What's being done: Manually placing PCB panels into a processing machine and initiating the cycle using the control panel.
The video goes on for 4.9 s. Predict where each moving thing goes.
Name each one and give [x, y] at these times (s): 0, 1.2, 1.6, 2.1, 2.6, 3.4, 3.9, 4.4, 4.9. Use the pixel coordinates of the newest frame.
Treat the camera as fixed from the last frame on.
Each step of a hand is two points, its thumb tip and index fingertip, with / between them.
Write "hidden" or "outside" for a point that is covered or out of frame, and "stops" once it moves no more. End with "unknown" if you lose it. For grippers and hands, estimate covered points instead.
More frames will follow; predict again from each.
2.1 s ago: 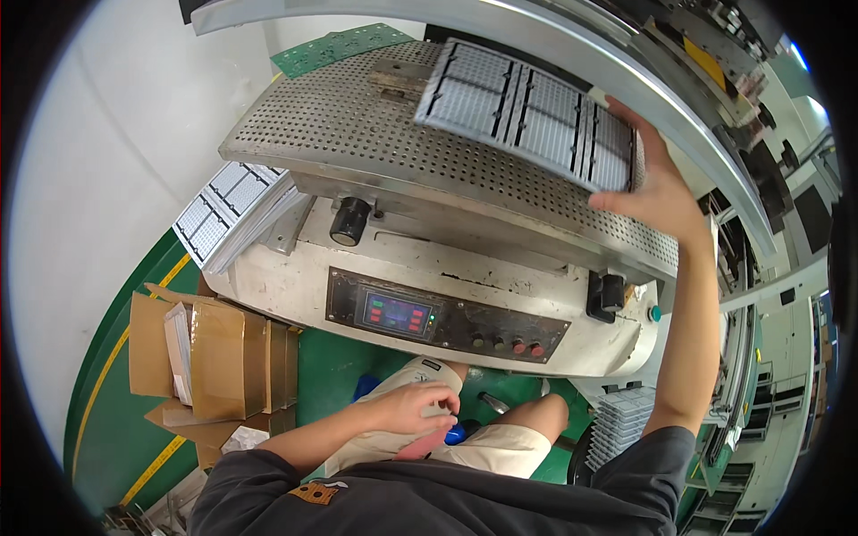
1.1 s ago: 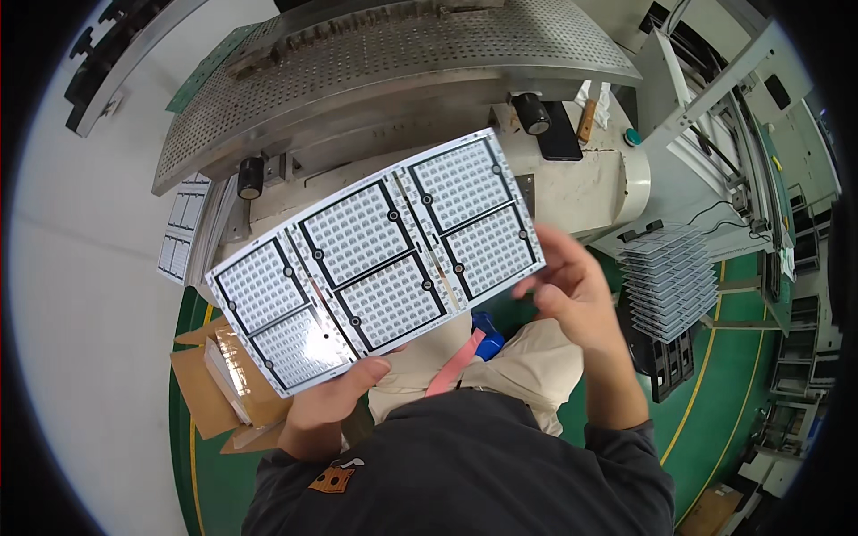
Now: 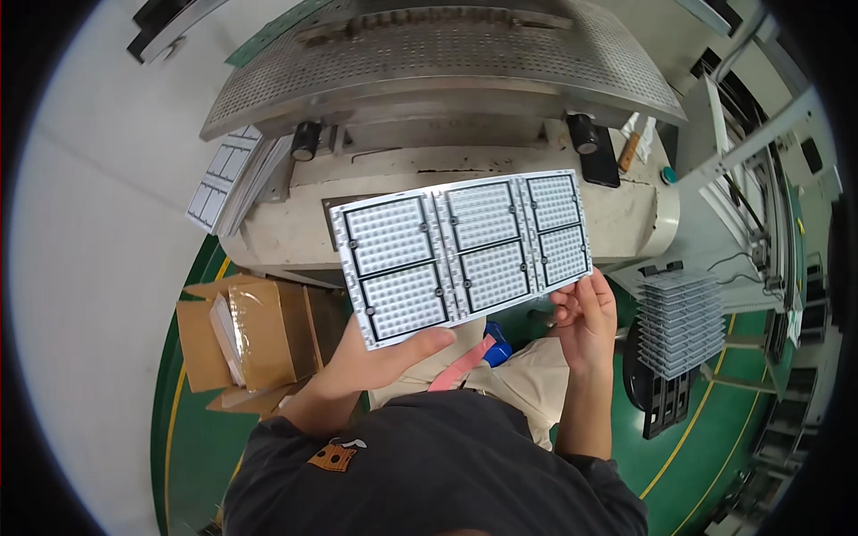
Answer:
white PCB panel with black grid: [485, 247] [501, 249] [514, 252] [592, 348] [605, 315] [617, 298] hidden hidden hidden
white PCB panel with black grid: [223, 172] [223, 172] [223, 172] [223, 172] [223, 172] [223, 172] [223, 172] [212, 98] [199, 105]
left hand: [443, 330]/[441, 280] [464, 334]/[466, 292] [440, 334]/[454, 292] [373, 260]/[394, 245] [356, 258]/[382, 248] [376, 254]/[400, 245] [303, 139]/[310, 126] [221, 138]/[212, 120] [208, 150]/[195, 131]
right hand: [583, 277]/[569, 266] [519, 307]/[511, 277] [529, 309]/[526, 281] [605, 393]/[609, 379] [631, 337]/[625, 333] [659, 310]/[649, 323] [365, 214]/[369, 211] [366, 230]/[369, 224] [355, 231]/[360, 225]

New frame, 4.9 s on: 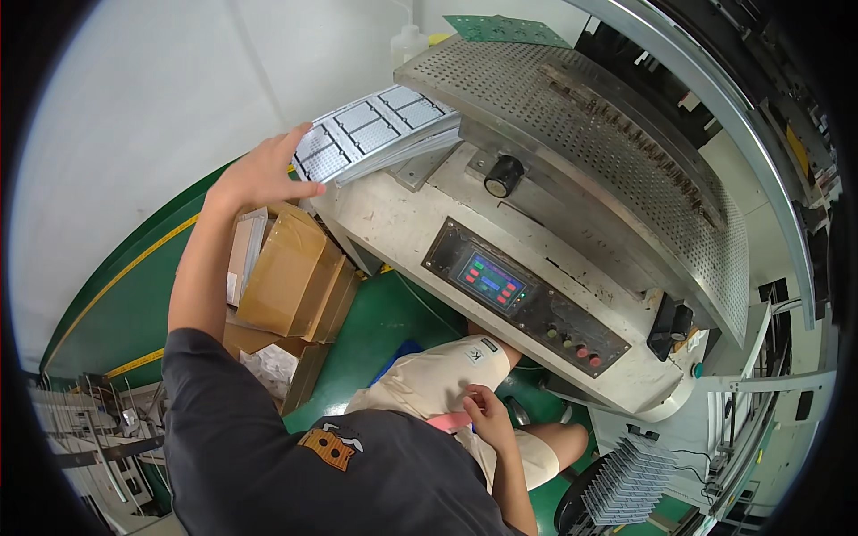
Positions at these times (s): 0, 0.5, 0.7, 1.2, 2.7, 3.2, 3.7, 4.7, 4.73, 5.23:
white PCB panel with black grid: [365, 127] [359, 136] [357, 142] [476, 323] [579, 396] [536, 383] [515, 397] [521, 381] [520, 381] [531, 385]
thin white paper sheet: hidden hidden hidden [408, 336] [517, 411] [488, 351] [464, 372] [256, 380] [252, 377] hidden
left hand: [321, 193]/[308, 128] [291, 148]/[297, 157] [290, 177]/[298, 177] [429, 399]/[437, 381] [496, 425]/[508, 407] [484, 346]/[493, 349] [475, 332]/[484, 349] [267, 380]/[258, 388] [259, 378]/[245, 383] [409, 361]/[416, 373]
right hand: [465, 400]/[467, 389] [445, 381]/[447, 365] [437, 381]/[439, 363] [488, 364]/[485, 339] [573, 414]/[554, 392] [534, 404]/[521, 382] [516, 416]/[490, 395] [517, 404]/[502, 380] [518, 404]/[503, 380] [510, 414]/[519, 394]

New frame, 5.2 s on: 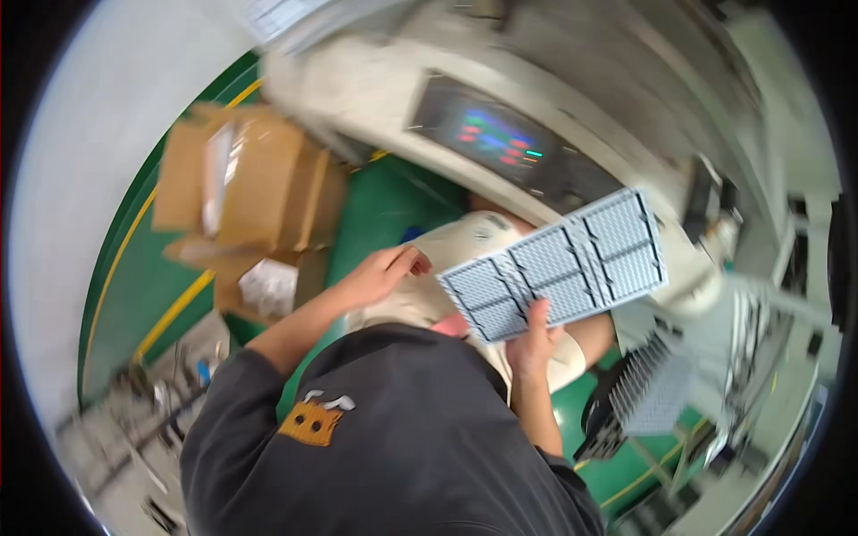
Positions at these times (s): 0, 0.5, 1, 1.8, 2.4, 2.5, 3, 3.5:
white PCB panel with black grid: [556, 268] [601, 240] [705, 115] outside stops
left hand: [415, 252]/[425, 267] [496, 239]/[512, 228] [551, 47]/[517, 52] outside outside outside outside [455, 132]/[438, 131]
right hand: [536, 304]/[544, 280] [658, 312]/[658, 293] [744, 240]/[755, 211] [724, 52]/[735, 65] [729, 63]/[739, 61] [728, 59]/[737, 56] [727, 57]/[735, 51] [554, 195]/[564, 184]

